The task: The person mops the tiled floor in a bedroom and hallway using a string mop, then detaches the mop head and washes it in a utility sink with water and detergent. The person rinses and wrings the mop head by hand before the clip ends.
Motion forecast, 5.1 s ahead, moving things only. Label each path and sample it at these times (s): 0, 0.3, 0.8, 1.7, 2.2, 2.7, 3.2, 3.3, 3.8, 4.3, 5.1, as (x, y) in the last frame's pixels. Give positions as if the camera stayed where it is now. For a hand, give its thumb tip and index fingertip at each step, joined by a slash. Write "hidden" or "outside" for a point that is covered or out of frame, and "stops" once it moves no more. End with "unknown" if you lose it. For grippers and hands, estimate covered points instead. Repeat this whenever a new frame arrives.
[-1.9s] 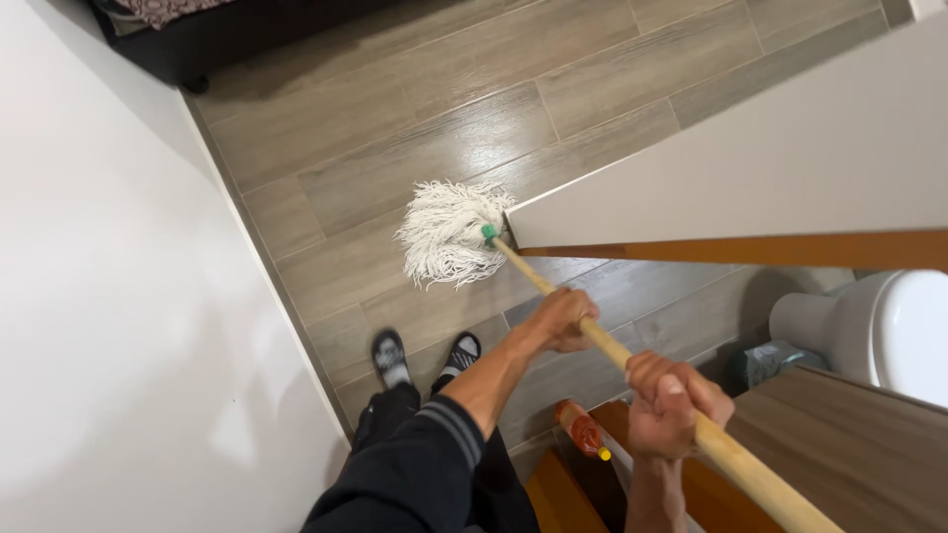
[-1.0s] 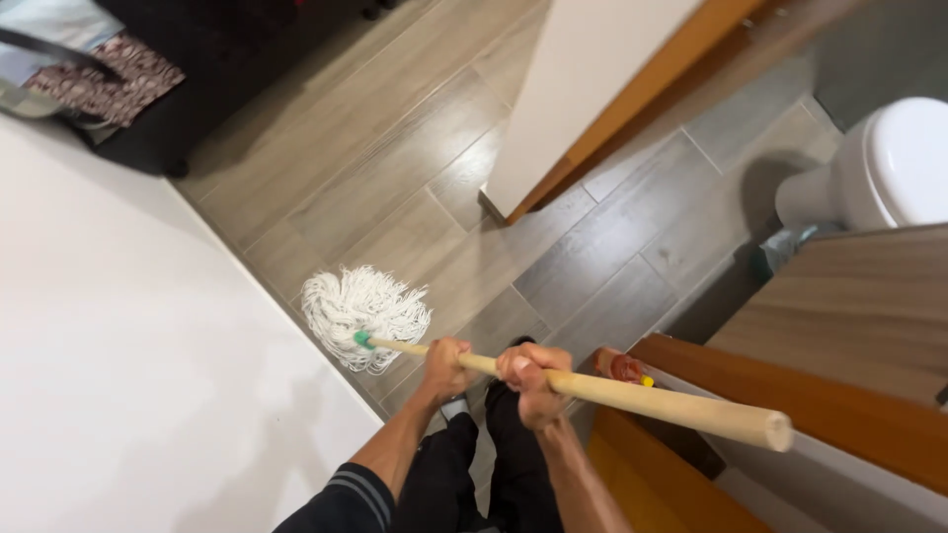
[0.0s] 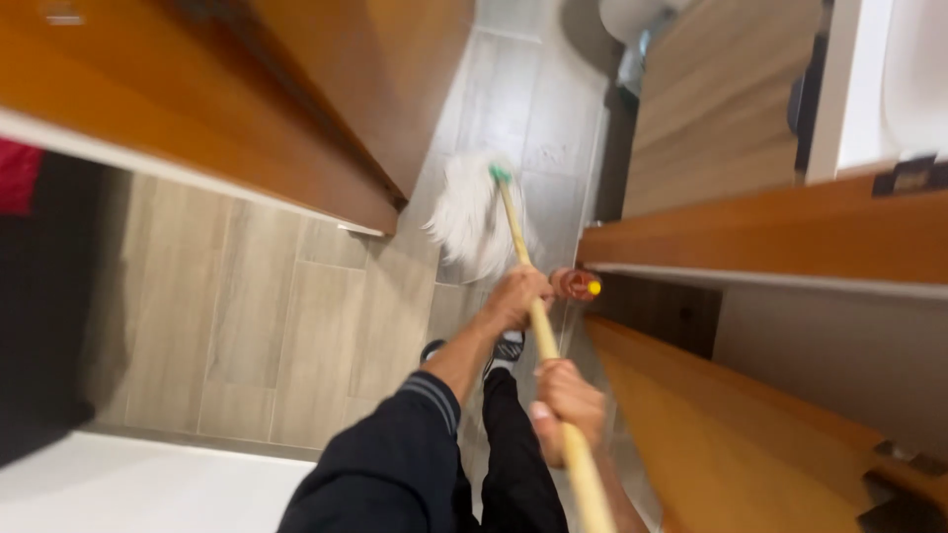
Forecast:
wooden mop handle: (544, 333) (531, 290) (587, 323) (566, 286) (616, 283) (590, 190) (569, 179) (568, 179) (543, 216) (582, 347) (604, 293)
white string mop head with green socket: (477, 215) (527, 122) (564, 149) (595, 146) (612, 145) hidden hidden hidden hidden (545, 165) (586, 146)
left hand: (548, 300)/(543, 305) (548, 304)/(535, 285) (604, 420)/(576, 386) (586, 288)/(569, 264) (621, 360)/(604, 341) (572, 192)/(587, 180) (538, 137)/(556, 111) (543, 139)/(563, 105) (514, 194)/(540, 162) (556, 298)/(541, 303) (577, 242)/(603, 228)
right hand: (538, 401)/(547, 418) (523, 318)/(517, 325) (611, 470)/(597, 472) (547, 333)/(564, 304) (657, 391)/(652, 403) (606, 210)/(592, 204) (577, 134)/(561, 132) (578, 133)/(560, 133) (566, 230)/(547, 237) (658, 405)/(635, 422) (616, 319)/(608, 341)

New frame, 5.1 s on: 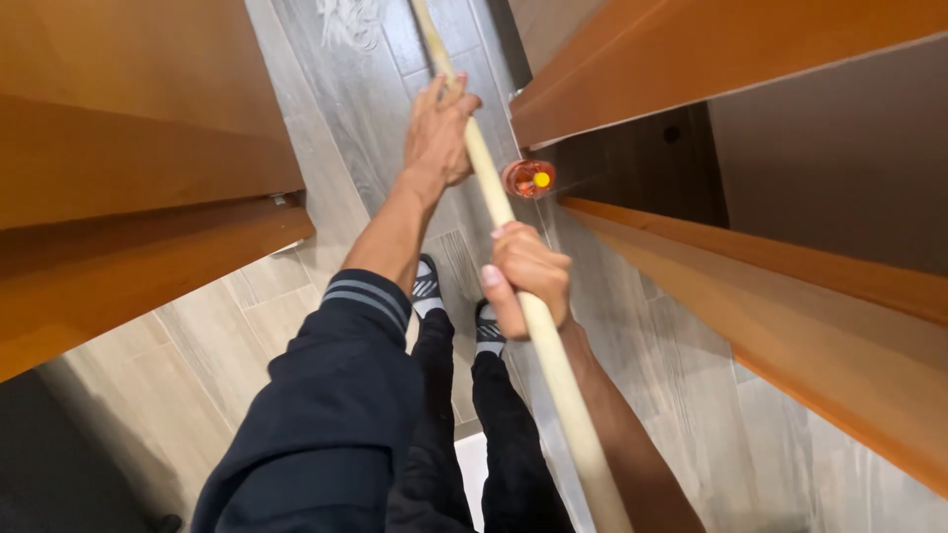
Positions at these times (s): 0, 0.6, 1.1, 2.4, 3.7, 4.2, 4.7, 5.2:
wooden mop handle: (501, 210) (655, 339) (557, 390) (679, 298) (731, 467) (657, 520) outside (778, 501)
white string mop head with green socket: (350, 21) (452, 125) (353, 298) (453, 288) (481, 421) (456, 525) outside (610, 432)
left hand: (461, 146)/(482, 109) (597, 274)/(598, 260) (509, 334)/(497, 339) (606, 279)/(601, 275) (641, 370)/(633, 373) (573, 462)/(568, 469) (710, 454)/(705, 452) (712, 387)/(693, 388)
right hand: (490, 273)/(501, 300) (812, 515)/outside (682, 503)/outside (877, 380)/(875, 420) outside outside outside outside

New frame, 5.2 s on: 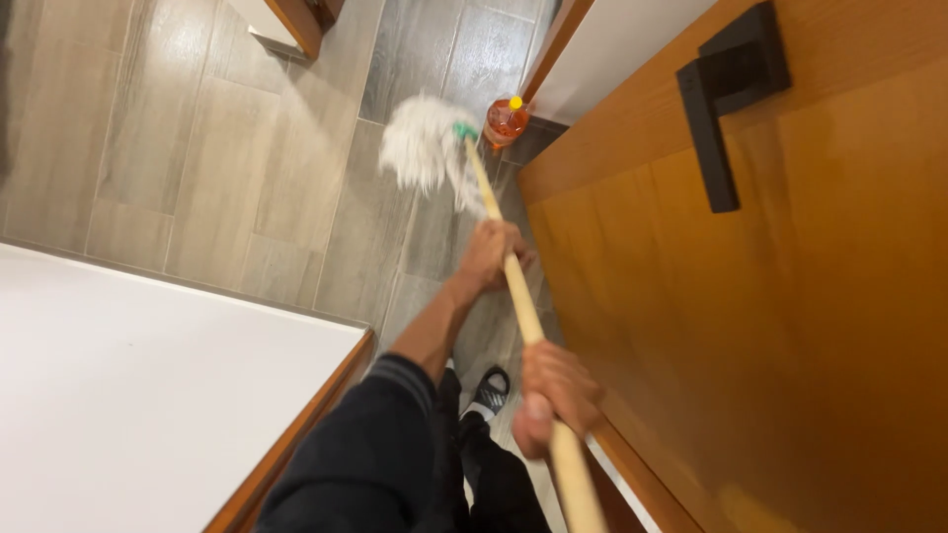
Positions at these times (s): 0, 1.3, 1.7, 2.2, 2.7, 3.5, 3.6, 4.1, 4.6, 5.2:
wooden mop handle: (526, 314) outside (599, 529) (474, 392) (545, 516) outside outside (486, 461) (526, 485) outside
white string mop head with green socket: (431, 145) (581, 453) (523, 368) (430, 224) (393, 347) (567, 435) (538, 413) (319, 322) (325, 361) (545, 465)
left hand: (534, 261)/(520, 260) outside/(640, 529) (563, 446)/(562, 438) (452, 336)/(460, 321) (508, 425)/(499, 432) outside outside (434, 416)/(426, 410) (506, 437)/(494, 435) outside
right hand: (526, 400)/(523, 400) outside outside (502, 464)/(481, 472) outside outside outside (559, 509)/(548, 525) outside outside

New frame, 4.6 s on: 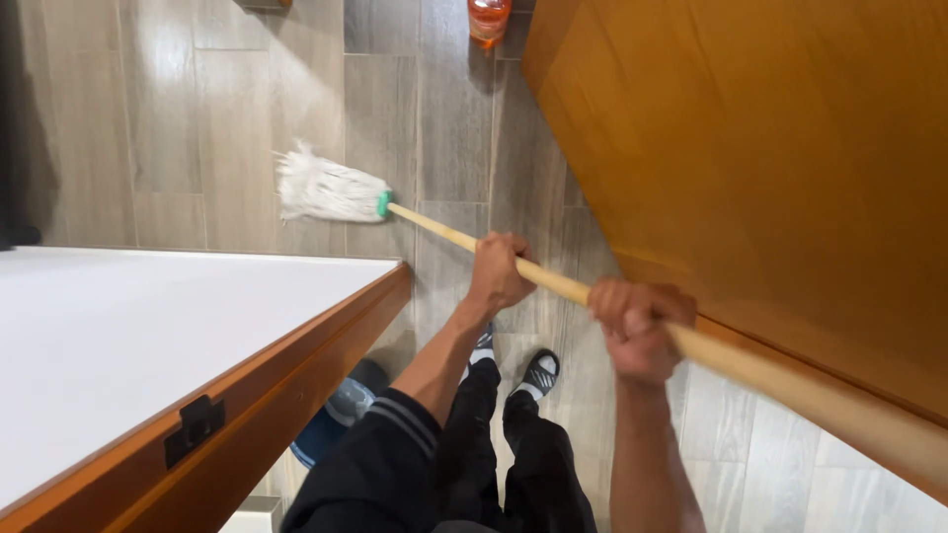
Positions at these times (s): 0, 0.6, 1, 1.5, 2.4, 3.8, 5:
wooden mop handle: (566, 287) (764, 435) (714, 458) (663, 478) outside outside outside
white string mop head with green socket: (333, 188) (578, 250) (586, 272) (507, 326) (548, 432) outside outside
left hand: (544, 273)/(530, 274) (713, 386)/(701, 382) (644, 405)/(641, 402) (608, 413)/(600, 406) (587, 525)/(590, 520) outside outside
right hand: (670, 332)/(661, 353) outside outside outside outside outside outside

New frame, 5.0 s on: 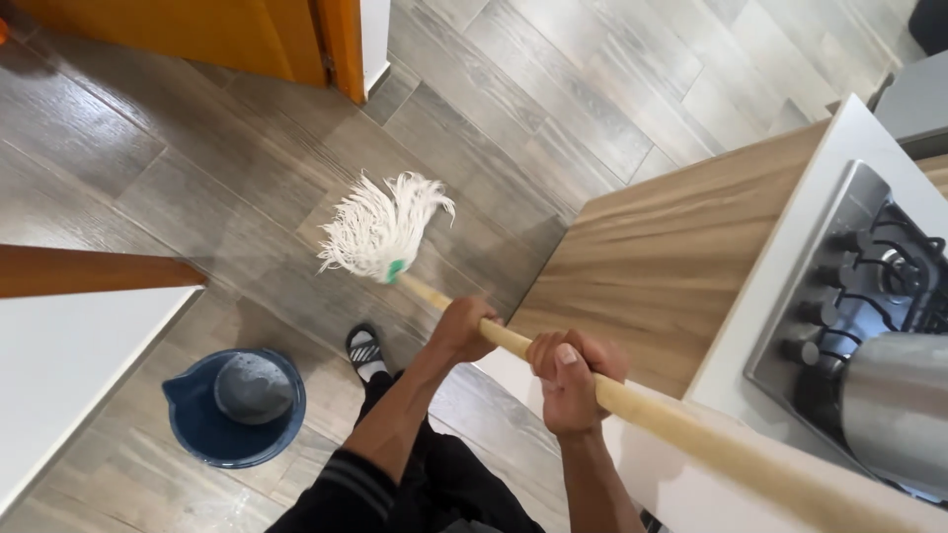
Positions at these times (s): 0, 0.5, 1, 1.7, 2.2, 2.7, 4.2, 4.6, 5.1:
wooden mop handle: (518, 345) (502, 412) (518, 503) outside outside outside outside outside outside
white string mop head with green socket: (382, 228) (326, 363) (335, 436) outside outside outside outside outside outside
left hand: (495, 333)/(489, 336) (479, 387)/(473, 378) (503, 460)/(496, 469) outside outside (498, 488)/(491, 485) outside outside outside
right hand: (559, 344)/(559, 383) (533, 433)/(538, 460) outside outside outside outside outside outside outside

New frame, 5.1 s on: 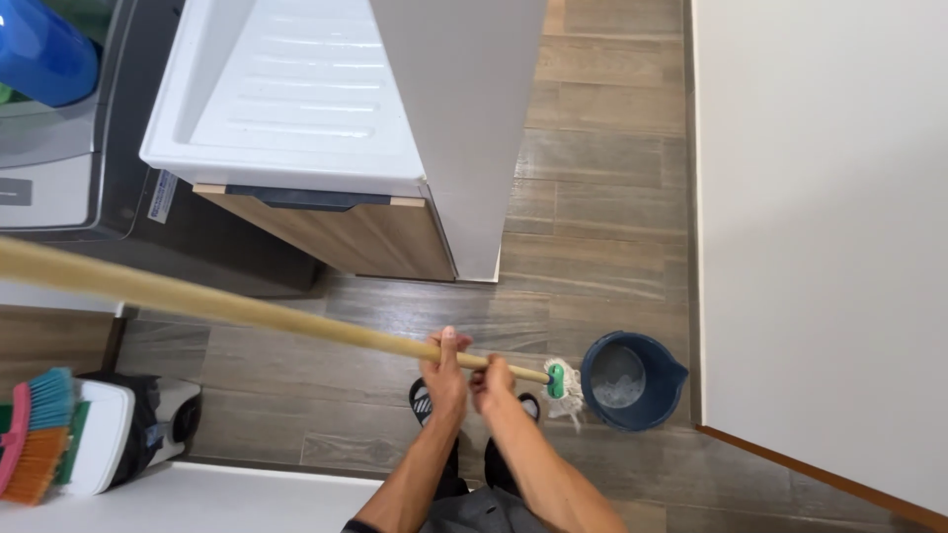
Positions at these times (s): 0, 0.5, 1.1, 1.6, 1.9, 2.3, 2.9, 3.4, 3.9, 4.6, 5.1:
wooden mop handle: (281, 318) (228, 320) (158, 318) (95, 308) (31, 263) outside outside (7, 163) (67, 233) (226, 279) (210, 247)
white string mop head with green socket: (561, 388) (505, 339) (428, 298) (388, 296) (359, 286) (324, 282) (330, 257) (347, 274) (407, 284) (422, 285) (277, 229)
left hand: (447, 325)/(457, 339) (362, 301)/(372, 327) (323, 286)/(326, 316) (321, 275)/(321, 311) (281, 255)/(278, 295) (254, 244)/(239, 253) (274, 239)/(238, 233) (306, 243)/(278, 229) (355, 247)/(326, 251) (334, 227)/(334, 241) (225, 208)/(232, 229)
right hand: (495, 355)/(496, 365) (485, 335)/(476, 343) (438, 302)/(431, 313) (394, 311)/(413, 323) (351, 330)/(346, 285) (312, 294)/(321, 264) (318, 273)/(325, 247) (339, 282)/(353, 260) (393, 290)/(412, 270) (402, 288)/(422, 275) (263, 234)/(286, 201)

